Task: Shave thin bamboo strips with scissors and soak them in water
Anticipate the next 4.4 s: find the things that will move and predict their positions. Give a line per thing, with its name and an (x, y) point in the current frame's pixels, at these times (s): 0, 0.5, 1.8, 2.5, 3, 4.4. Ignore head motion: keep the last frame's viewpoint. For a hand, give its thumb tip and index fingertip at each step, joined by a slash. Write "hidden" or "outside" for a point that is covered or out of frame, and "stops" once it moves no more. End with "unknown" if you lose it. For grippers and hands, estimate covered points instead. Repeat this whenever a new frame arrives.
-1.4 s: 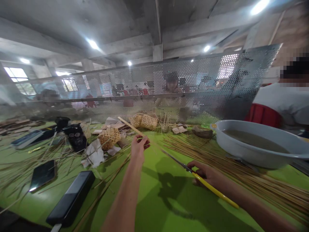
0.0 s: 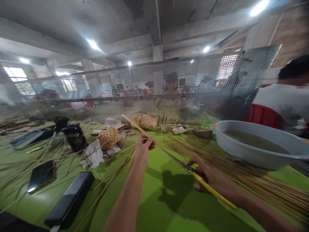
long thin bamboo strip: (151, 139) (148, 135) (151, 136) (153, 139) (155, 140) (157, 141)
left hand: (153, 136)/(147, 138) (154, 135)/(148, 137) (156, 136)/(150, 137) (158, 137)/(151, 139) (160, 138)/(154, 140) (154, 136)/(152, 139)
right hand: (192, 185)/(188, 168) (190, 179)/(191, 169) (193, 179)/(190, 168) (189, 178)/(187, 169) unknown

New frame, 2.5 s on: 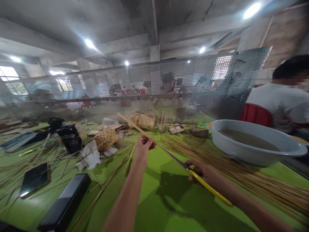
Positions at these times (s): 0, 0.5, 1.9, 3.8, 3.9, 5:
long thin bamboo strip: (151, 139) (153, 140) (155, 142) (161, 146) stops
left hand: (155, 137)/(148, 139) (157, 138)/(152, 140) (151, 136)/(150, 139) (159, 141)/(157, 144) (159, 141)/(157, 144) (156, 140)/(153, 143)

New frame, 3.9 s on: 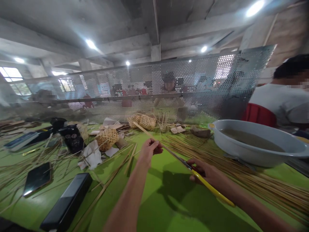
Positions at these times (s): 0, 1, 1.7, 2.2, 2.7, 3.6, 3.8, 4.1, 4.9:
long thin bamboo strip: (162, 146) (161, 146) (164, 147) (165, 147) (165, 149) (166, 149) (167, 148) (166, 149) (169, 149)

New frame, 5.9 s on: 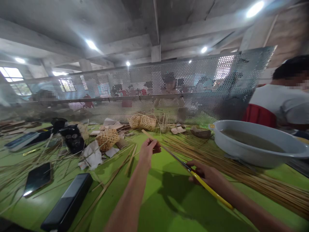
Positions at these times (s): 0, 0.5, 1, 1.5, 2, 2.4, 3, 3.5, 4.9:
long thin bamboo strip: (168, 152) (168, 151) (170, 152) (171, 152) (171, 152) (171, 153) (172, 154) (174, 155) (179, 160)

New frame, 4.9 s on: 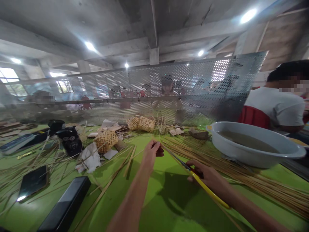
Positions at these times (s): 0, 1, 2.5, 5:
scissors with yellow and red handles: (193, 174) (192, 173) hidden (215, 169)
long thin bamboo strip: (178, 162) (179, 162) (169, 172) (193, 183)
left hand: (162, 142)/(160, 147) (165, 142)/(164, 147) (153, 140)/(150, 142) (174, 148)/(170, 153)

